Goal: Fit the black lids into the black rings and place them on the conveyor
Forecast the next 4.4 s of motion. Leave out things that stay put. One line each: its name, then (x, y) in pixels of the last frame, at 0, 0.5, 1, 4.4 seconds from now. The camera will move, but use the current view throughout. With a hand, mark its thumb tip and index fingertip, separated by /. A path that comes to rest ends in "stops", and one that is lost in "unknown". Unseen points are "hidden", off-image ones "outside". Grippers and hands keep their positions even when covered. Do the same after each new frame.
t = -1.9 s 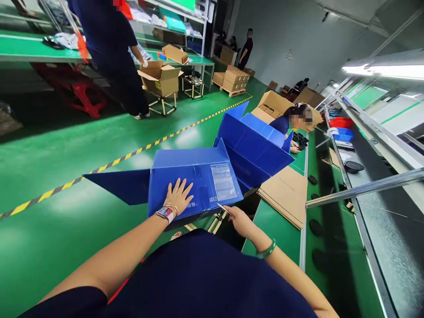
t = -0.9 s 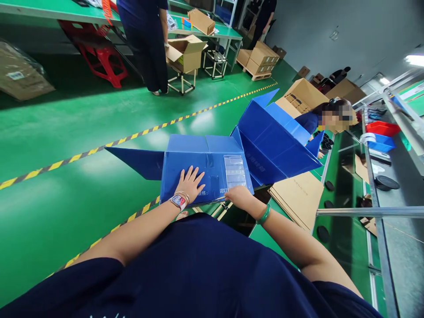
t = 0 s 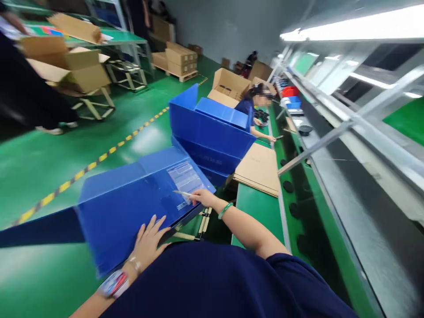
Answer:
blue corrugated plastic box: (142, 203) (152, 201) (133, 191) (126, 184)
small metal snips: (185, 194) (189, 194) (171, 202) (169, 197)
left hand: (164, 240)/(170, 229) (172, 234)/(171, 233) (135, 203)/(130, 210) (82, 168)/(59, 183)
right hand: (190, 197)/(192, 203) (194, 196)/(197, 203) (174, 207)/(171, 206) (172, 199)/(169, 197)

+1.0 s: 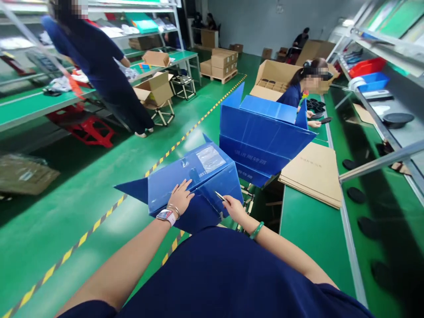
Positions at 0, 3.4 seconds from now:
left hand: (194, 194)/(190, 199) (166, 165)/(155, 175)
right hand: (223, 201)/(220, 201) (220, 194)/(216, 191)

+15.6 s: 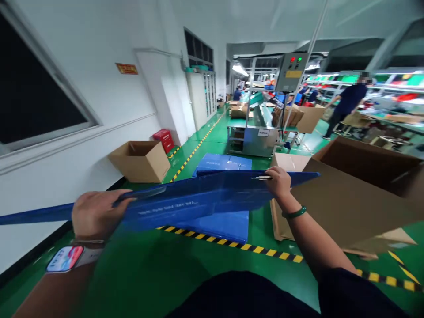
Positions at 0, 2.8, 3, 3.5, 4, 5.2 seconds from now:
blue corrugated plastic box: (192, 194) (208, 199) stops
small metal snips: (263, 178) (226, 224) (223, 208) (221, 180) (220, 179) (227, 177)
left hand: (130, 194)/(125, 190) (177, 213)/(172, 214) (193, 203)/(187, 199) (206, 200)/(202, 192) stops
right hand: (266, 174)/(264, 174) (223, 223)/(223, 224) (221, 209)/(221, 209) (222, 182)/(221, 182) (222, 179)/(221, 179) (225, 176)/(224, 177)

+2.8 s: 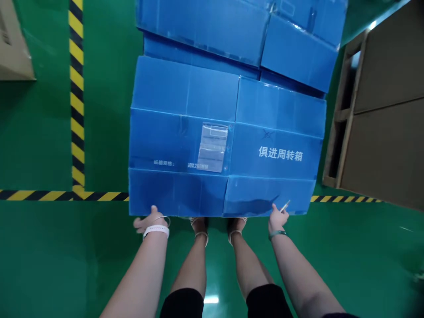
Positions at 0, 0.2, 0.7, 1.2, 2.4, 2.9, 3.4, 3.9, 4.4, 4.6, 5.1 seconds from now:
small metal snips: (284, 208) (276, 175) (261, 81) (248, 73) (272, 68) (277, 71) (277, 75) (297, 254) outside hidden hidden
flattened blue plastic box: (248, 26) (248, 26) (248, 26) (248, 26) outside (253, 6) (253, 21) (253, 48) (253, 48) (253, 48) hidden
left hand: (157, 201)/(143, 204) (191, 169)/(168, 159) (222, 149)/(203, 127) (220, 151)/(202, 128) (219, 152)/(202, 130) (219, 152)/(202, 130) (221, 150)/(203, 128) (220, 166)/(208, 151) unknown
right hand: (274, 201)/(275, 204) (271, 178)/(272, 179) (262, 91)/(260, 90) (254, 76)/(252, 75) (265, 63)/(259, 63) (264, 66)/(261, 71) (269, 74)/(262, 79) (288, 245)/(289, 257) outside unknown

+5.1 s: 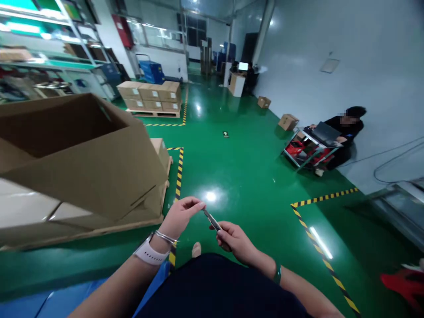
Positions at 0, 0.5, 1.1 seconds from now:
small metal snips: (213, 221) (238, 146) (223, 111)
left hand: (206, 204)/(203, 207) (236, 136)/(233, 141) (219, 105)/(218, 109)
right hand: (217, 230)/(211, 232) (240, 149)/(236, 152) (226, 111)/(225, 115)

